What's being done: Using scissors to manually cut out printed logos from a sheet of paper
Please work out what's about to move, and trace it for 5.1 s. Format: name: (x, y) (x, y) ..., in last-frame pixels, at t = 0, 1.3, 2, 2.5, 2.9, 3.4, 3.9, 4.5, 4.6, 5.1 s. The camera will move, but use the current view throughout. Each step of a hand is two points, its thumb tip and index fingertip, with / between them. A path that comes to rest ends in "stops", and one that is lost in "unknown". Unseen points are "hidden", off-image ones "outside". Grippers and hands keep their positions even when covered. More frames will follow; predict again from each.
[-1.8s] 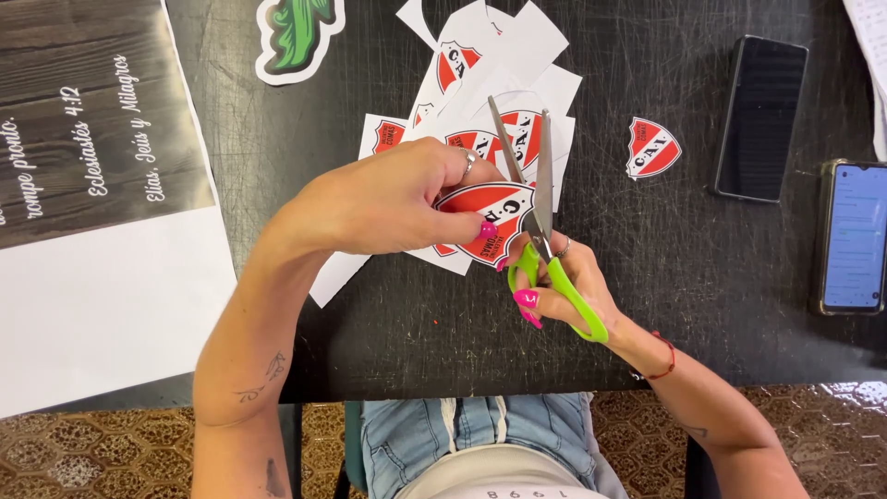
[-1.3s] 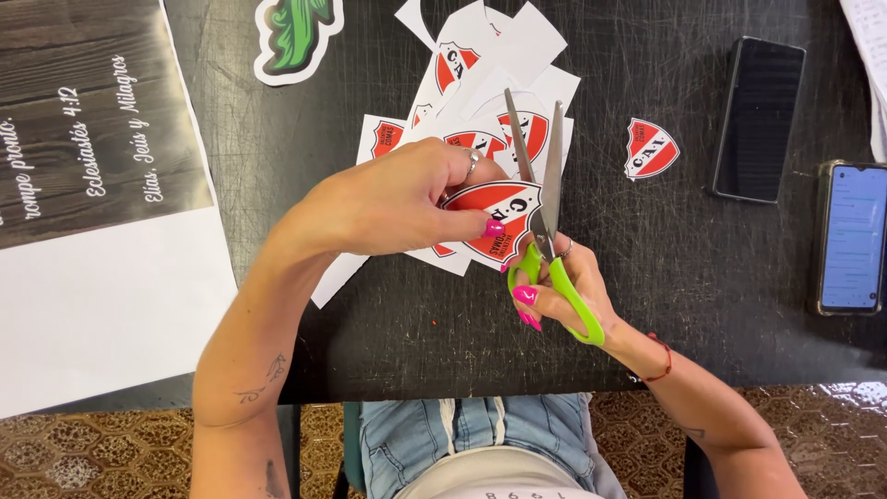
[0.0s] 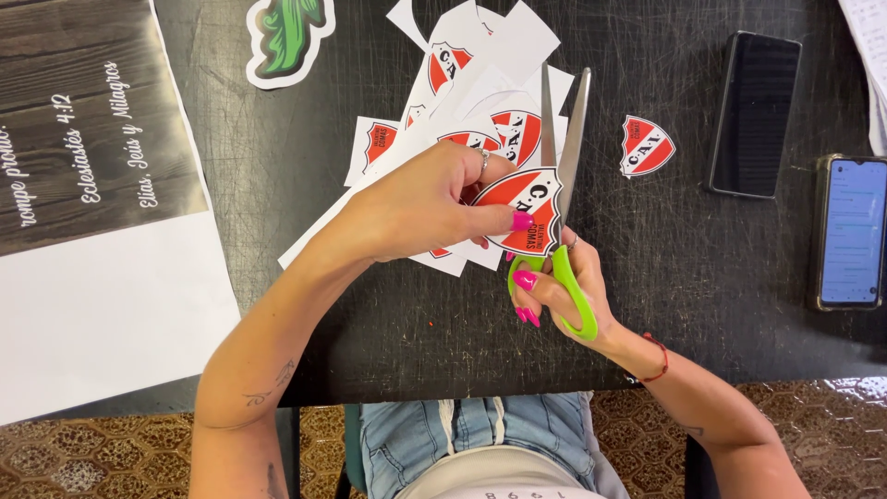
green-handled scissors: (556, 233) (554, 254) (643, 214) (638, 201) (620, 189) (558, 218) (557, 221) (558, 220) (559, 221) (564, 226)
red shield logo cutout: (520, 211) (650, 124) (651, 135) stops
paper with red shield logo: (471, 141) (471, 141) (482, 165) (486, 165) (511, 113) (536, 122) (538, 130) (533, 131) (532, 131) (540, 142)
left hand: (525, 219)/(481, 225) (680, 136)/(665, 153) (480, 202)/(450, 109) (474, 210)/(465, 111) (492, 144)/(485, 128) (527, 156)/(517, 139) (527, 161)/(525, 136) (525, 162)/(522, 142) (527, 162)/(524, 142) (538, 171)/(533, 150)
right hand: (516, 276)/(520, 249) (562, 289)/(556, 283) (600, 249)/(590, 218) (593, 232)/(586, 193) (580, 223)/(572, 183) (513, 262)/(529, 222) (518, 264)/(526, 223) (518, 255)/(527, 234) (519, 255)/(529, 237) (522, 262)/(535, 233)

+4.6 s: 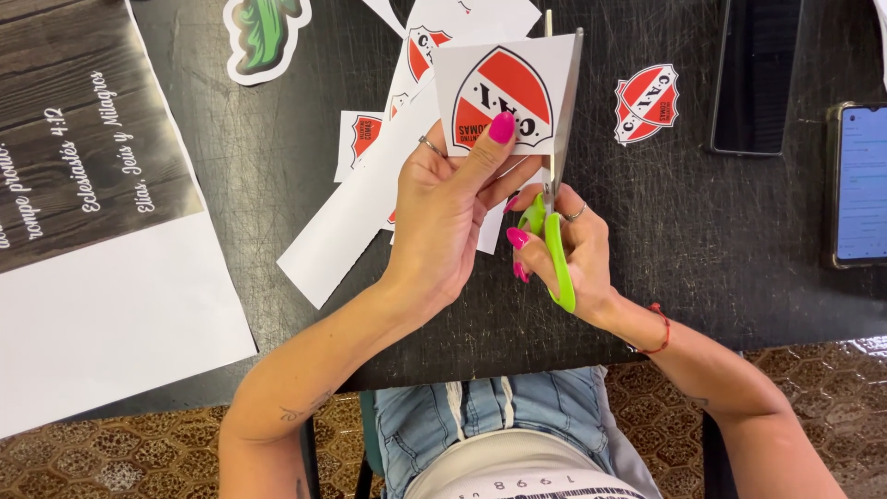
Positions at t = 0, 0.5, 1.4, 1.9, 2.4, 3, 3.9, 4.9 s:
green-handled scissors: (550, 194) (557, 200) (556, 198) (557, 199) (557, 201) (573, 201) (569, 201) (560, 208)
paper with red shield logo: (503, 98) (512, 108) (508, 104) (509, 99) (511, 95) (533, 123) (526, 122) (512, 125)
left hand: (506, 133)/(504, 114) (517, 141)/(513, 121) (516, 136)/(508, 113) (514, 131)/(509, 112) (516, 126)/(511, 110) (537, 150)/(542, 130) (534, 149)/(536, 119) (520, 148)/(511, 139)
right hand: (512, 233)/(522, 214) (516, 239)/(528, 209) (517, 234)/(522, 223) (519, 238)/(523, 226) (520, 239)/(523, 227) (526, 235)/(532, 203) (526, 237)/(527, 224) (523, 246)/(524, 233)

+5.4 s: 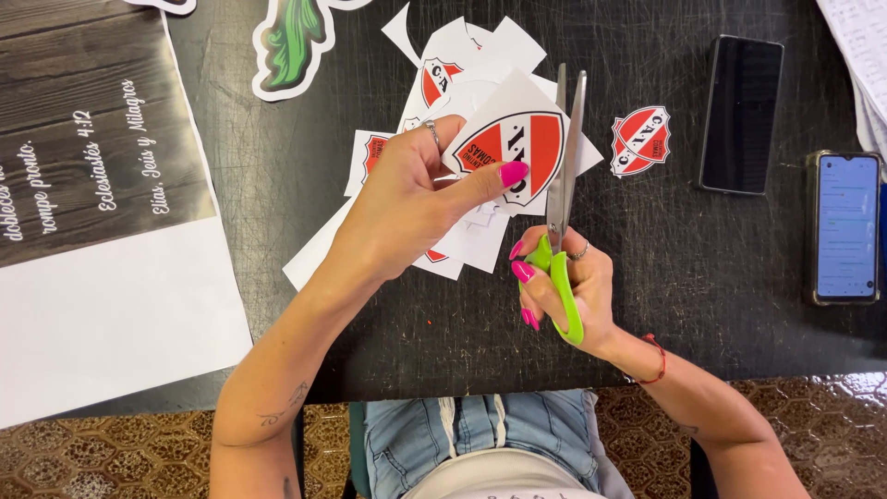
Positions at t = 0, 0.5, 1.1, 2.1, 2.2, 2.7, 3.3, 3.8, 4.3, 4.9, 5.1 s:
green-handled scissors: (556, 234) (558, 236) (567, 228) (556, 234) (555, 234) (551, 231) (638, 188) (557, 220) (563, 216) stops
paper with red shield logo: (516, 152) (514, 158) (529, 179) (509, 178) (508, 177) (502, 173) (535, 180) (514, 140) (528, 143) stops
left hand: (521, 171)/(512, 164) (519, 186)/(513, 177) (525, 196)/(545, 166) (508, 197)/(518, 173) (507, 199)/(519, 180) (499, 193)/(493, 147) (551, 209)/(517, 170) (528, 167)/(501, 167) (531, 168)/(536, 154) (536, 170)/(536, 160) (539, 167)/(539, 157)
right hand: (521, 267)/(522, 256) (518, 274)/(520, 260) (526, 263)/(529, 247) (518, 270)/(520, 258) (518, 271)/(519, 259) (516, 266)/(518, 258) (564, 211)/(603, 182) (515, 265)/(522, 224) (521, 257)/(530, 223) (525, 257)/(527, 235) (527, 259)/(526, 236)

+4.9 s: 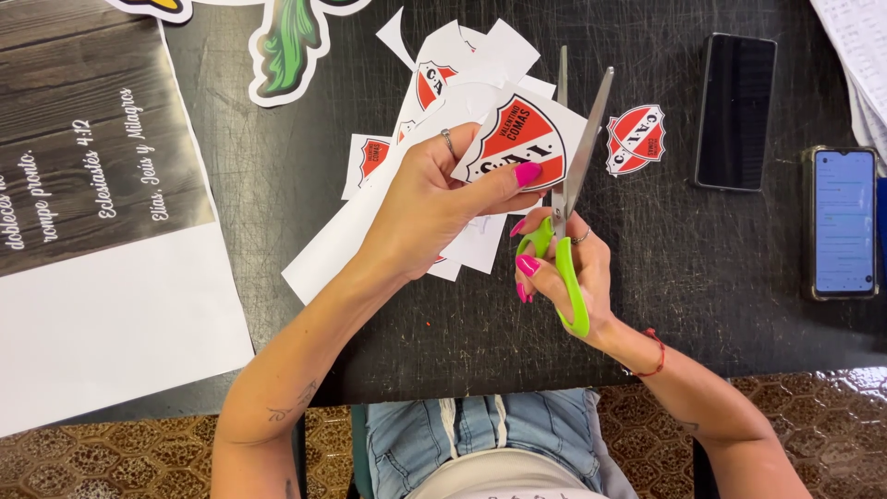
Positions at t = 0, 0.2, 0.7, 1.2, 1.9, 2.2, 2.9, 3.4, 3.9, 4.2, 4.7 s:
green-handled scissors: (560, 216) (559, 217) (555, 226) (551, 230) (542, 235) (538, 238) (530, 242) (556, 231) (571, 223) stops
paper with red shield logo: (518, 146) (516, 146) (506, 149) (498, 152) (482, 159) (476, 160) (458, 166) (514, 144) (536, 172) (533, 171) (527, 171)
left hand: (527, 170)/(527, 160) (530, 168)/(530, 158) (518, 176)/(517, 169) (517, 182)/(518, 170) (501, 189)/(508, 166) (489, 187)/(497, 171) (468, 198)/(477, 181) (512, 156)/(518, 154) (528, 179)/(465, 214) (529, 177)/(476, 223) (525, 177)/(536, 182)
right hand: (521, 257)/(522, 235) (523, 259)/(521, 236) (519, 262)/(520, 248) (516, 264)/(517, 253) (514, 271)/(514, 260) (510, 274)/(510, 262) (504, 280)/(505, 271) (516, 263)/(514, 251) (528, 253)/(535, 221) (528, 254)/(535, 225) (527, 254)/(530, 235)

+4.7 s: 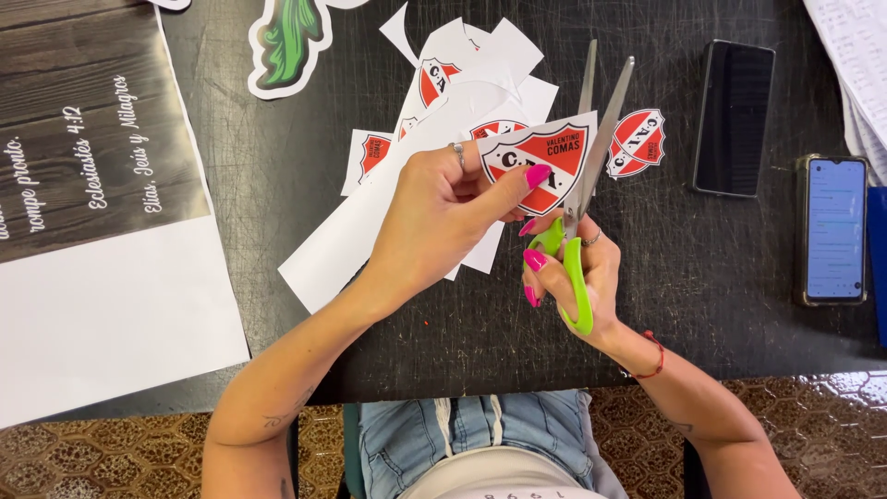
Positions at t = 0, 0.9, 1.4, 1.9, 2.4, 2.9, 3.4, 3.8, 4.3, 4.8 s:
green-handled scissors: (571, 222) (566, 223) (561, 224) (556, 220) (547, 213) (531, 238) (527, 244) stops
paper with red shield logo: (536, 169) (527, 165) (521, 166) (514, 160) (494, 133) (470, 168) (458, 176) (456, 178) (456, 179) (465, 182)
left hand: (535, 175)/(544, 180) (524, 170)/(497, 198) (518, 169)/(482, 207) (517, 164)/(513, 174) (520, 136)/(509, 125) (492, 205)/(496, 181) (466, 204)/(445, 198) (466, 206)/(436, 199) (472, 209)/(450, 205) (468, 213)/(473, 209)
right hand: (530, 253)/(533, 234) (526, 255)/(527, 243) (528, 258)/(528, 247) (524, 256)/(523, 245) (516, 250)/(514, 240) (510, 293)/(499, 248) (502, 291)/(497, 253) (502, 291)/(496, 253) (502, 290)/(497, 258) (499, 298)/(494, 265)

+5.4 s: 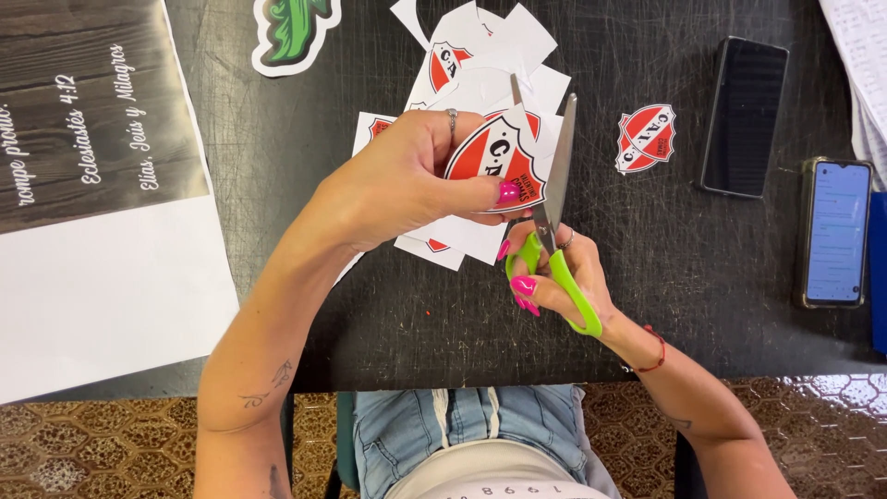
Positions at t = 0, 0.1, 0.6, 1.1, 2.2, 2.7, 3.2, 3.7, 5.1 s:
green-handled scissors: (547, 237) (550, 235) (561, 223) (566, 214) (545, 215) (545, 214) (545, 213) (548, 216) (571, 211)
paper with red shield logo: (498, 165) (501, 165) (516, 159) (527, 156) (508, 115) (509, 122) (510, 122) (514, 124) (545, 133)
left hand: (500, 194)/(516, 186) (520, 194)/(504, 188) (526, 176)/(536, 175) (543, 170)/(557, 156) (513, 130)/(518, 125) (519, 137)/(513, 132) (522, 137)/(504, 138) (524, 141)/(502, 146) (557, 155)/(553, 140)
right hand: (515, 280)/(515, 252) (515, 279)/(516, 250) (522, 264)/(523, 244) (524, 251)/(522, 239) (517, 262)/(513, 225) (518, 256)/(516, 231) (518, 258)/(517, 230) (520, 255)/(517, 235) (532, 253)/(530, 235)

